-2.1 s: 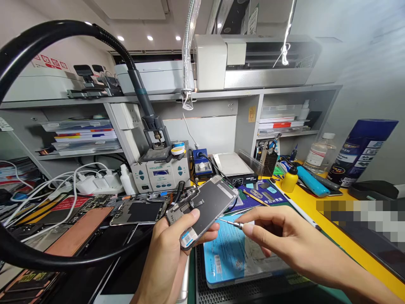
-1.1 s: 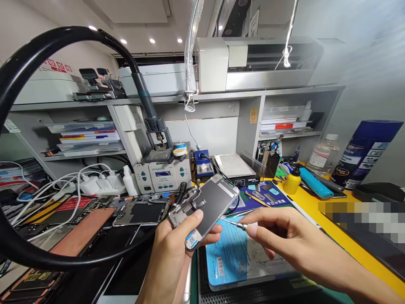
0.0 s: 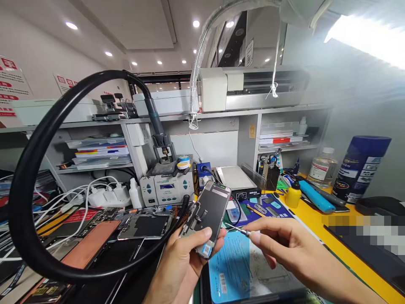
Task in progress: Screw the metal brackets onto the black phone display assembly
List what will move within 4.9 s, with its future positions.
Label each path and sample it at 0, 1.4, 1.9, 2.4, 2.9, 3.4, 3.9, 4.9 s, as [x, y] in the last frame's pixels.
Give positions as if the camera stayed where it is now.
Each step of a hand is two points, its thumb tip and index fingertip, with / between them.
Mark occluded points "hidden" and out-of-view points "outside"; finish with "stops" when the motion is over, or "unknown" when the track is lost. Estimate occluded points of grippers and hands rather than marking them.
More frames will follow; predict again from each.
black phone display assembly: [208, 219] [207, 239] [208, 243] [208, 243] stops
precision screwdriver: [254, 236] [259, 245] [259, 244] [257, 243] [256, 243] [257, 244] [259, 248] [257, 249]
left hand: [213, 228]/[205, 214] [222, 229]/[213, 218] [217, 227]/[214, 229] [214, 225]/[217, 235] [213, 226]/[216, 233] [215, 226]/[214, 230] [226, 230]/[219, 221] [224, 234]/[219, 221]
right hand: [246, 231]/[240, 240] [249, 241]/[240, 239] [251, 242]/[241, 237] [251, 246]/[240, 238] [251, 249]/[241, 239] [252, 249]/[241, 241] [253, 250]/[245, 241] [248, 248]/[252, 253]

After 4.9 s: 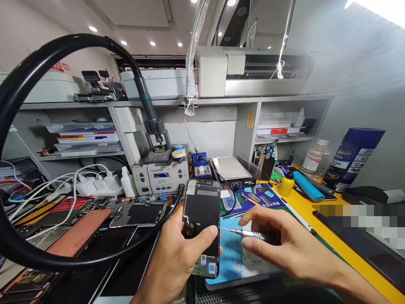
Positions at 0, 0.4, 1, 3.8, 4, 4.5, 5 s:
black phone display assembly: [201, 227] [201, 228] [202, 227] [237, 250] [225, 221] [200, 221] [194, 194]
precision screwdriver: [251, 235] [251, 235] [249, 235] [265, 202] [265, 199] [238, 220] [250, 198]
left hand: [219, 221]/[214, 209] [218, 219]/[214, 209] [218, 222]/[213, 211] [221, 240]/[219, 218] [208, 213]/[209, 208] [212, 214]/[198, 194] [198, 197]/[198, 190]
right hand: [242, 234]/[246, 239] [241, 228]/[256, 248] [241, 237]/[247, 246] [250, 214]/[269, 224] [252, 210]/[270, 218] [237, 223]/[243, 246] [251, 205]/[250, 215]

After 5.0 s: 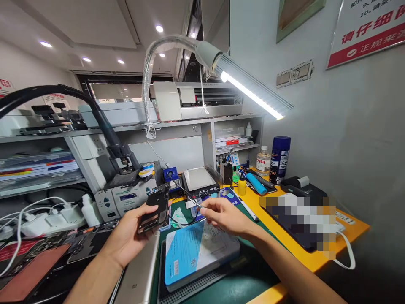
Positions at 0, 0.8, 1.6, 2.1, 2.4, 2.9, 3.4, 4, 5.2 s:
black phone display assembly: [154, 209] [160, 225] stops
precision screwdriver: [199, 203] [205, 235] [203, 227] [201, 226] [200, 227] stops
left hand: [158, 211]/[159, 205] [167, 220]/[168, 210] [168, 221]/[170, 213] [167, 222]/[171, 216] [166, 222]/[170, 215] stops
right hand: [197, 209]/[200, 218] [202, 237]/[201, 242] [198, 231]/[196, 232] [198, 231]/[192, 230] [198, 230]/[191, 230] [198, 232]/[192, 231] stops

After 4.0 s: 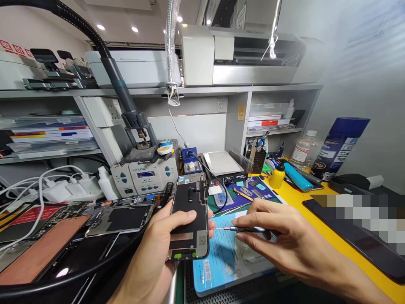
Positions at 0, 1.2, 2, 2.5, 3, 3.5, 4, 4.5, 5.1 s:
precision screwdriver: [246, 229] [245, 229] [245, 229] [243, 234] [244, 234] [244, 234] [244, 237] stops
right hand: [243, 234]/[233, 232] [242, 235]/[231, 231] [243, 236]/[233, 232] [242, 238]/[230, 234] [243, 238]/[231, 234] [243, 240]/[232, 237] [241, 243]/[232, 240] [241, 245]/[244, 245] [238, 246]/[241, 246]

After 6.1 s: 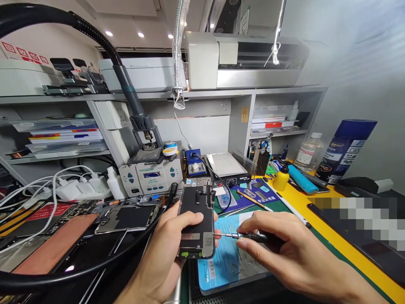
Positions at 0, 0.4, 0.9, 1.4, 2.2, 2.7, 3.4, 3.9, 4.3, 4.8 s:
black phone display assembly: [196, 218] [196, 218] [196, 217] [194, 217] [194, 217] [194, 216] [195, 217] [198, 216] [217, 232] [222, 236]
precision screwdriver: [247, 236] [248, 236] [247, 238] [245, 239] [244, 239] [243, 239] [244, 239] [260, 218] [262, 202] [257, 207]
left hand: [204, 210]/[205, 205] [204, 212]/[205, 205] [203, 210]/[204, 204] [203, 210]/[202, 205] [205, 211]/[203, 204] [204, 211]/[203, 203] [206, 212]/[205, 204] [208, 211]/[208, 200] [235, 230]/[227, 211] [244, 242]/[234, 218]
right hand: [242, 242]/[242, 244] [242, 243]/[242, 243] [241, 242]/[243, 245] [240, 243]/[240, 245] [238, 245]/[242, 246] [237, 244]/[237, 245] [238, 245]/[237, 242] [244, 223]/[247, 226] [243, 205]/[249, 217] [240, 209]/[254, 227]

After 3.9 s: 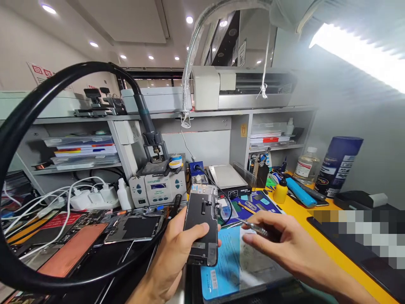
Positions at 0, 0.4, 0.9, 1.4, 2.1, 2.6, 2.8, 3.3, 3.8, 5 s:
black phone display assembly: [202, 225] [219, 241] [223, 245] [224, 246] [223, 245] [224, 246] [223, 247] [223, 247] [223, 246] [222, 253]
precision screwdriver: [258, 229] [259, 213] [255, 218] [250, 215] [250, 217] [253, 223] [250, 220] [250, 220] [249, 219] [247, 228]
left hand: [211, 221]/[211, 211] [235, 239]/[229, 222] [243, 249]/[235, 228] [237, 247]/[230, 225] [232, 225]/[233, 231] [242, 242]/[237, 224] [236, 239]/[234, 220] [238, 236]/[238, 224] [241, 237]/[236, 228] [228, 233]/[223, 247]
right hand: [244, 233]/[247, 236] [242, 216]/[249, 227] [239, 219]/[253, 237] [242, 221]/[261, 240] [247, 227]/[268, 246] [234, 228]/[254, 242] [241, 230]/[260, 243] [247, 234]/[266, 246] [246, 226]/[267, 246] [236, 237]/[257, 249]

